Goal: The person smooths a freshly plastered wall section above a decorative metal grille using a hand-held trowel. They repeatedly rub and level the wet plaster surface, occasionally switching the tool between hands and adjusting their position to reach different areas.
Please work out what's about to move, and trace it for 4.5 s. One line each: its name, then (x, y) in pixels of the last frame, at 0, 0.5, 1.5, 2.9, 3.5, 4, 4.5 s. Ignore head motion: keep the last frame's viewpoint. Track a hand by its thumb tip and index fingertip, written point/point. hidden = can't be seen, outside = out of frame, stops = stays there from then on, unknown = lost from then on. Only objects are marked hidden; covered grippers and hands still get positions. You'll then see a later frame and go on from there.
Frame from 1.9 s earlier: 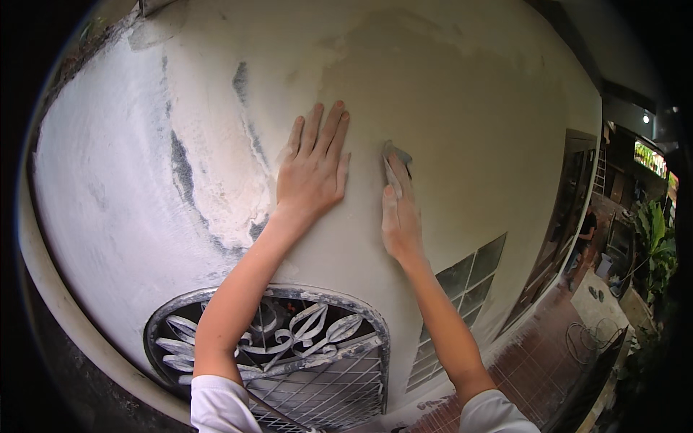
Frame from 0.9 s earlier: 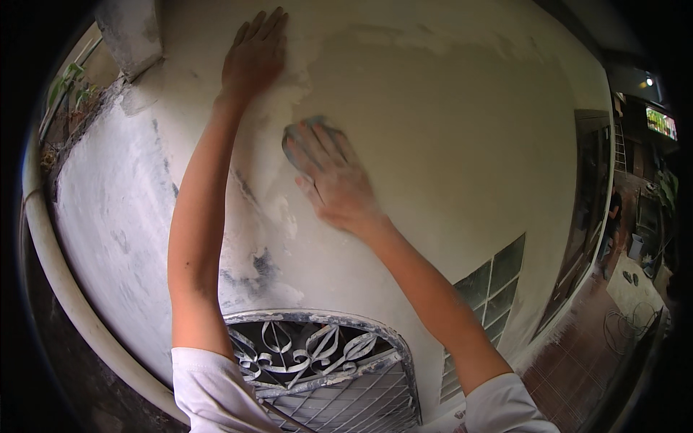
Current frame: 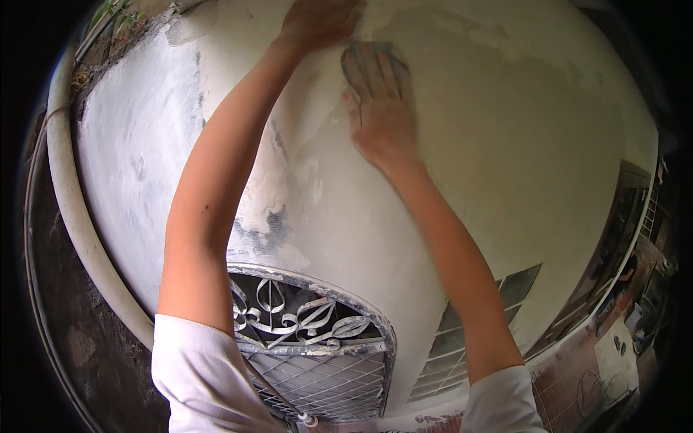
grey sandpaper sheet: (374, 67) (384, 123) (419, 83) (500, 64) (385, 113) (363, 23) outside
left hand: (360, 8)/outside (369, 92)/(377, 109) (408, 102)/(428, 73) (502, 85)/(508, 70) (405, 131)/(413, 100) (395, 45)/(395, 17) (373, 8)/outside
right hand: (349, 94)/(351, 57) (407, 137)/(404, 118) (413, 204)/(414, 176) (409, 205)/(409, 176) (415, 203)/(414, 173) (414, 203)/(416, 173) (411, 213)/(415, 183)

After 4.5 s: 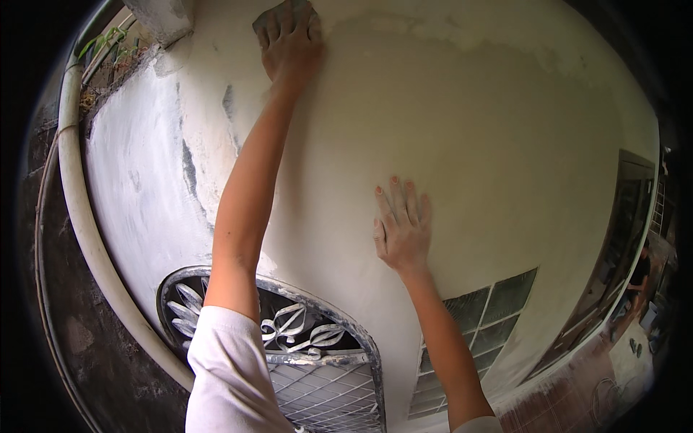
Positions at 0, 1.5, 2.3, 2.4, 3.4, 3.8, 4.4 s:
grey sandpaper sheet: (284, 22) (306, 24) (374, 102) (371, 92) (297, 92) (294, 240) (306, 163)
left hand: (323, 25)/(308, 3) (333, 36)/(325, 12) (365, 115)/(387, 96) (367, 122)/(390, 103) (298, 128)/(315, 102) (288, 266)/(311, 250) (317, 189)/(327, 165)
right hand: (378, 218)/(378, 187) (375, 241)/(374, 211) (372, 247)/(373, 213) (371, 247)/(372, 212) (372, 257)/(377, 222) (363, 258)/(374, 223) (374, 279)/(384, 246)

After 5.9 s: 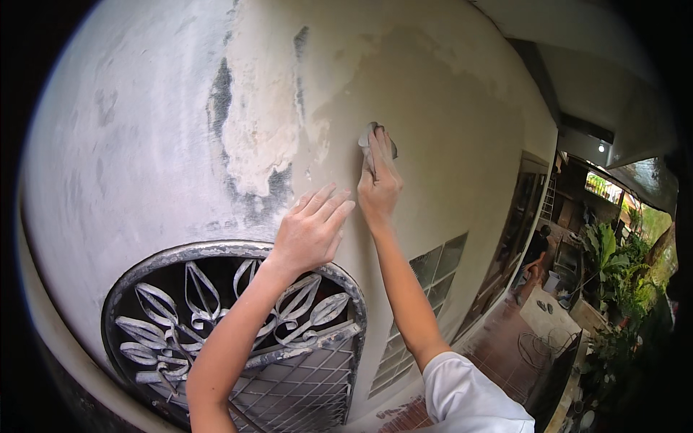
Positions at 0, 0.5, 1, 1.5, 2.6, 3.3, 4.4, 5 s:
grey sandpaper sheet: (376, 146) (385, 37) (350, 54) (350, 53) (327, 118) (285, 218) (391, 327) (403, 358)
left hand: (337, 221)/(344, 198) (311, 210)/(327, 176) (325, 174)/(329, 136) (309, 168)/(312, 128) (220, 105)/(233, 69) (175, 117)/(176, 80) (369, 214)/(387, 193) (334, 204)/(345, 171)
right hand: (360, 158)/(369, 132) (365, 50)/(374, 25) (332, 81)/(327, 51) (336, 70)/(337, 47) (323, 149)/(304, 123) (294, 244)/(263, 236) (389, 334)/(383, 315) (403, 362)/(395, 362)

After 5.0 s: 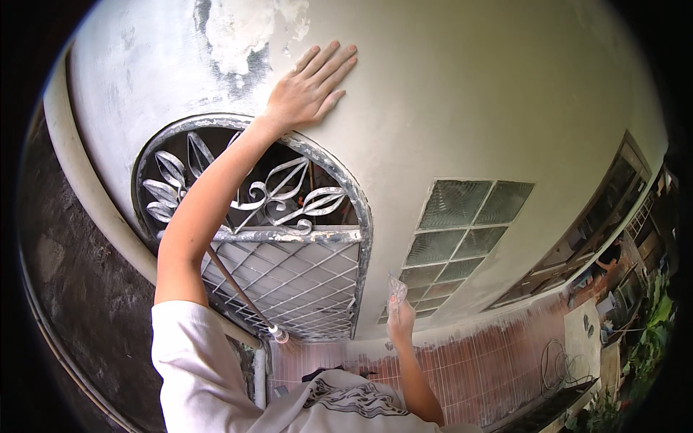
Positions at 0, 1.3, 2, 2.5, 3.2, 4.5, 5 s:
grey sandpaper sheet: (397, 292) (287, 121) (350, 27) (363, 55) (342, 83) (255, 80) (322, 74)
left hand: (341, 89)/(354, 55) (234, 34)/(252, 8) (230, 32)/(247, 8) stops
right hand: (393, 297)/(388, 293) (276, 147)/(257, 122) (320, 36)/(323, 6) (338, 73)/(337, 42) (317, 105)/(312, 74) (255, 103)/(232, 88) (308, 102)/(294, 78)

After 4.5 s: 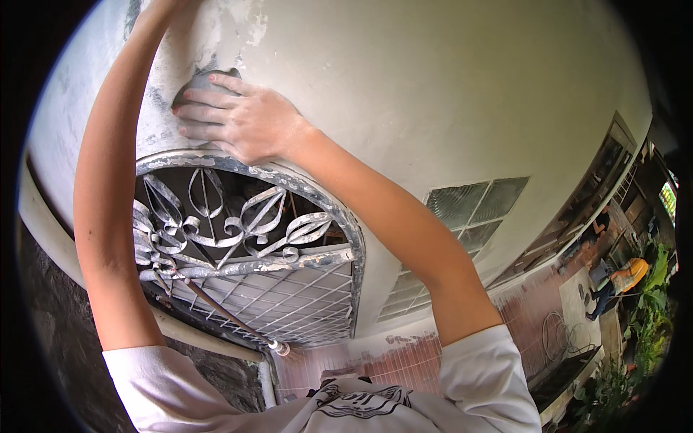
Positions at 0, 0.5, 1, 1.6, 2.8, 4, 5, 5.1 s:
grey sandpaper sheet: (209, 101) (289, 82) (356, 107) (422, 41) (361, 128) (386, 266) (377, 264) (378, 236)
right hand: (212, 129)/(183, 115) (275, 118)/(255, 91) (332, 137)/(320, 106) (380, 57)/(387, 23) (346, 156)/(332, 129) (375, 273)/(378, 250) (389, 266)/(394, 248) (385, 226)/(399, 204)

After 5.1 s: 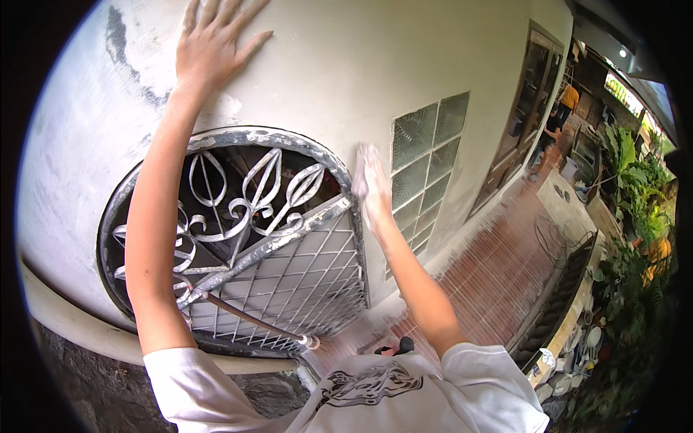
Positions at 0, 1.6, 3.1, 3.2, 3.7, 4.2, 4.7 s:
grey sandpaper sheet: (365, 173) outside outside outside outside outside outside

